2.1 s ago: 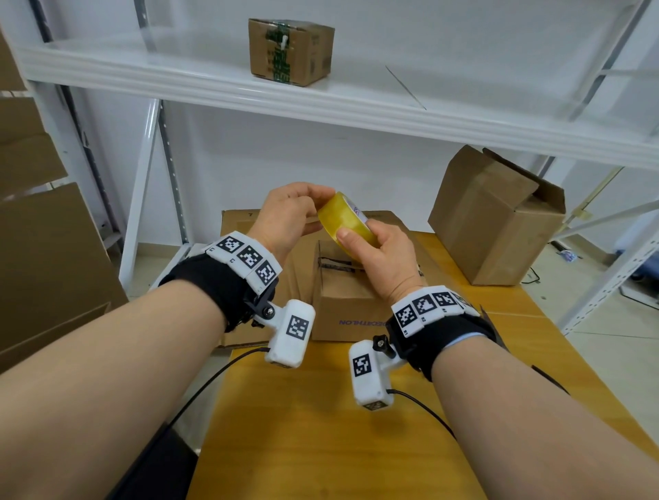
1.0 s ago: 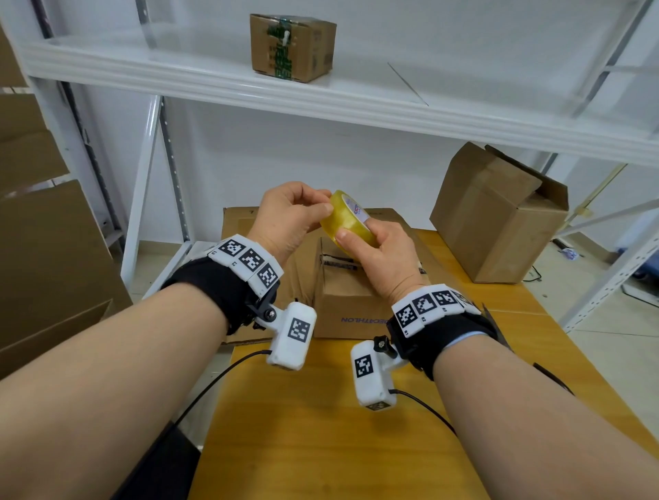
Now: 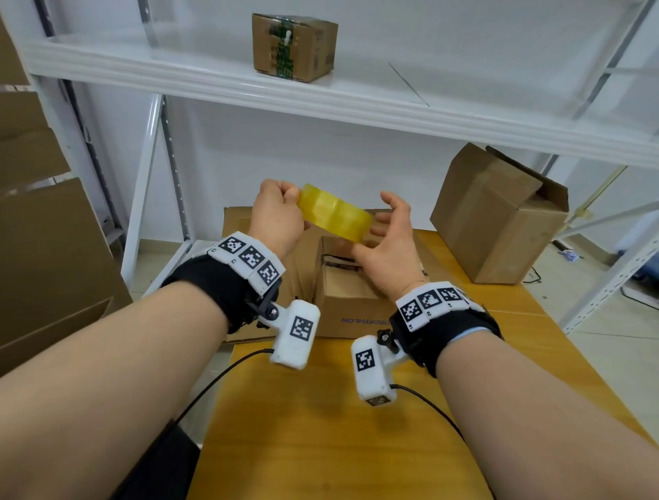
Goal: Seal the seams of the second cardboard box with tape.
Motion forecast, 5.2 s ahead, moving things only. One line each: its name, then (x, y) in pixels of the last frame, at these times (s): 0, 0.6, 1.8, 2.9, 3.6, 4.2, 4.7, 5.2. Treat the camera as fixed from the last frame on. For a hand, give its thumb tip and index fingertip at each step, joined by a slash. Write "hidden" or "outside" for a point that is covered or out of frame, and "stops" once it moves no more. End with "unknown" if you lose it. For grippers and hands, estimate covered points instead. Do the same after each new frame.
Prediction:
yellow tape roll: (340, 215) (314, 212) (314, 213) (327, 211) (328, 217) (325, 225) stops
left hand: (287, 186)/(293, 190) (288, 237)/(297, 221) (295, 250)/(299, 239) (289, 280)/(293, 275) (300, 271)/(301, 279) (308, 279)/(309, 286) (314, 277)/(315, 283) (305, 288)/(302, 278)
right hand: (337, 241)/(379, 195) (323, 219)/(335, 213) (312, 228)/(320, 215) (344, 202)/(335, 197) (347, 206)/(339, 204) (343, 214)/(340, 205) stops

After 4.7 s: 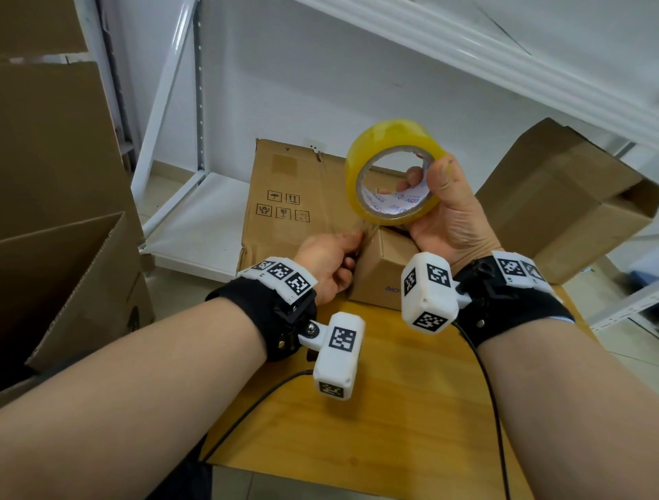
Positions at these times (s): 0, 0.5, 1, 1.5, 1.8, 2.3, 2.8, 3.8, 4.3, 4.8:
yellow tape roll: (395, 172) (397, 172) (399, 173) (397, 173) (398, 174) (399, 173) (405, 172) (441, 178) (467, 190) (487, 198)
small Decathlon cardboard box: (389, 266) (389, 266) (389, 266) (389, 266) (389, 266) (391, 264) (394, 262) (410, 260) (424, 261) (432, 262)
left hand: (359, 234)/(359, 240) (346, 244)/(347, 232) (356, 235)/(365, 232) (369, 242)/(372, 235) (364, 238)/(373, 227) (399, 246)/(390, 189) (395, 243)/(390, 194) (402, 240)/(395, 204) (406, 243)/(401, 205) (411, 245)/(402, 209)
right hand: (434, 161)/(417, 153) (438, 158)/(416, 155) (438, 158)/(412, 155) (434, 156)/(409, 157) (434, 159)/(410, 156) (435, 158)/(408, 158) (440, 163)/(425, 162) (488, 160)/(456, 162) (515, 167)/(487, 171) (530, 174)/(510, 179)

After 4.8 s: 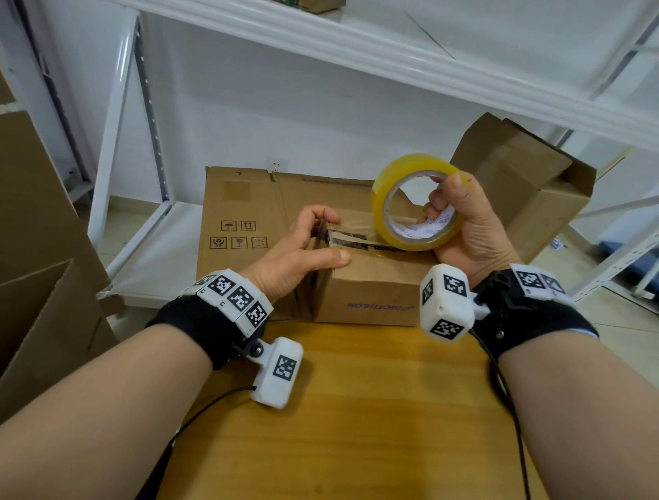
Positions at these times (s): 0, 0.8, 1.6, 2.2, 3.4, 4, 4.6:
yellow tape roll: (419, 202) (421, 202) (415, 209) (421, 213) (433, 214) (461, 218) (456, 217)
small Decathlon cardboard box: (374, 272) (382, 273) (390, 278) (395, 277) (395, 273) (394, 275) (397, 279)
left hand: (353, 258)/(344, 222) (347, 251)/(349, 212) (382, 276)/(359, 219) (381, 273)/(364, 220) (414, 292)/(390, 233) (403, 283)/(387, 233) (401, 303)/(383, 197)
right hand: (449, 176)/(440, 181) (452, 177)/(437, 176) (434, 182)/(425, 177) (413, 221)/(421, 192) (441, 214)/(437, 193) (476, 205)/(469, 203) (471, 206)/(462, 205)

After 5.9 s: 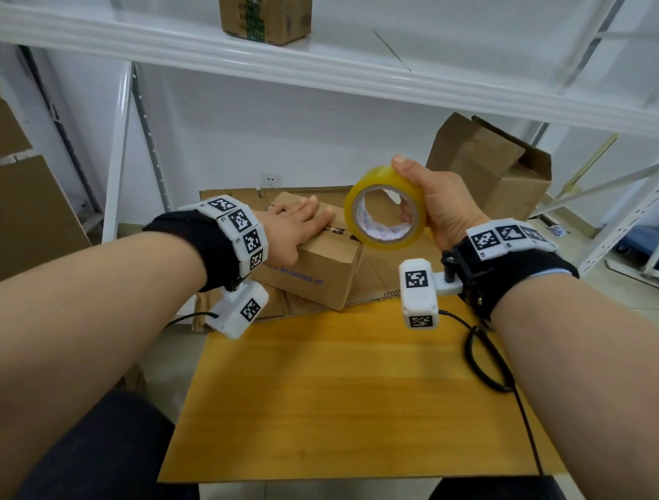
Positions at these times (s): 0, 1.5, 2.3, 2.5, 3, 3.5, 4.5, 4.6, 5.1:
yellow tape roll: (385, 208) (408, 234) (408, 252) (407, 257) (404, 266) (397, 285) (366, 306) stops
small Decathlon cardboard box: (309, 253) (315, 250) (317, 250) (318, 251) (320, 253) (325, 251) (342, 239) stops
left hand: (282, 251)/(328, 209) (380, 269)/(351, 209) (365, 260)/(367, 214) (366, 259)/(374, 217) (364, 263)/(377, 220) (361, 266)/(370, 219) (338, 253)/(379, 221) (337, 253)/(377, 220) (364, 248)/(380, 219)
right hand: (390, 157)/(395, 188) (407, 186)/(408, 206) (407, 201)/(404, 232) (409, 210)/(409, 237) (410, 223)/(414, 254) (403, 254)/(408, 268) (353, 273)/(358, 296) (351, 274)/(362, 293) (357, 270)/(358, 284)

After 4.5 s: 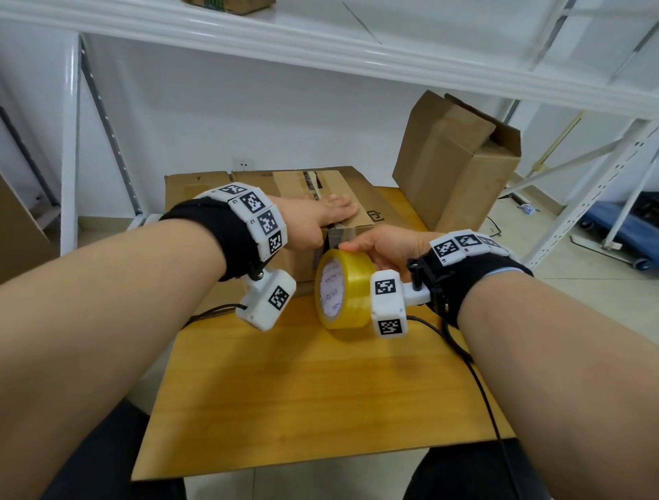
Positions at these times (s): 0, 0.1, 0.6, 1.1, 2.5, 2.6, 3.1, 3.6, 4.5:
yellow tape roll: (344, 289) (344, 288) (343, 291) (337, 285) (331, 294) (332, 294) (338, 291) (341, 289) (330, 280)
small Decathlon cardboard box: (317, 222) (318, 221) (318, 221) (320, 218) (321, 219) (321, 220) (322, 219) (321, 217) (326, 212)
left hand: (314, 237)/(354, 202) (312, 236)/(352, 201) (339, 230)/(355, 199) (347, 225)/(353, 199) (349, 239)/(355, 195) (351, 240)/(356, 196) (347, 241)/(355, 197) (347, 241)/(356, 194) (304, 220)/(336, 192)
right hand: (329, 255)/(335, 278) (326, 257)/(339, 276) (333, 253)/(335, 267) (324, 240)/(321, 262) (332, 274)/(322, 291) (333, 272)/(324, 289) (334, 267)/(325, 289) (340, 266)/(329, 292) (354, 242)/(359, 267)

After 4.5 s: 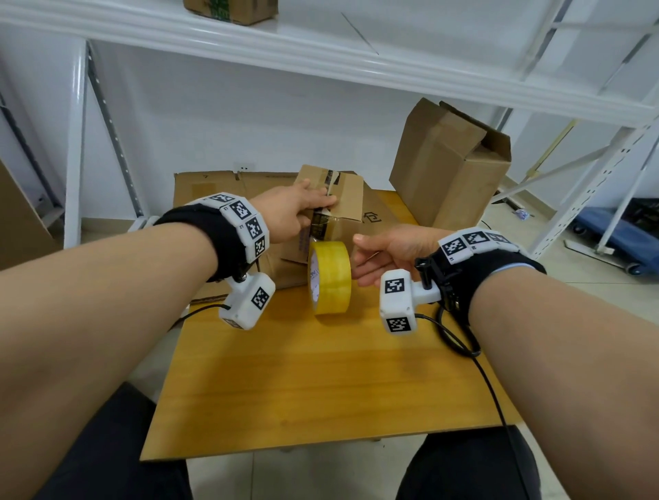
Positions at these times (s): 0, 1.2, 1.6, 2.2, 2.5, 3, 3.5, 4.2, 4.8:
yellow tape roll: (329, 277) (329, 277) (329, 277) (329, 277) (329, 277) (329, 277) (327, 273) (318, 267) (296, 256)
black-handled scissors: (453, 332) (448, 286) (449, 285) (451, 284) (446, 252) (339, 171) (316, 189) (310, 190) (304, 191)
left hand: (304, 219)/(335, 192) (310, 220)/(335, 195) (312, 225)/(322, 171) (316, 211)/(304, 177) (288, 219)/(293, 171) (278, 203)/(286, 182) (325, 234)/(313, 258) (322, 242)/(329, 252) (326, 250)/(320, 255)
right hand: (352, 240)/(357, 264) (443, 278)/(444, 282) unknown

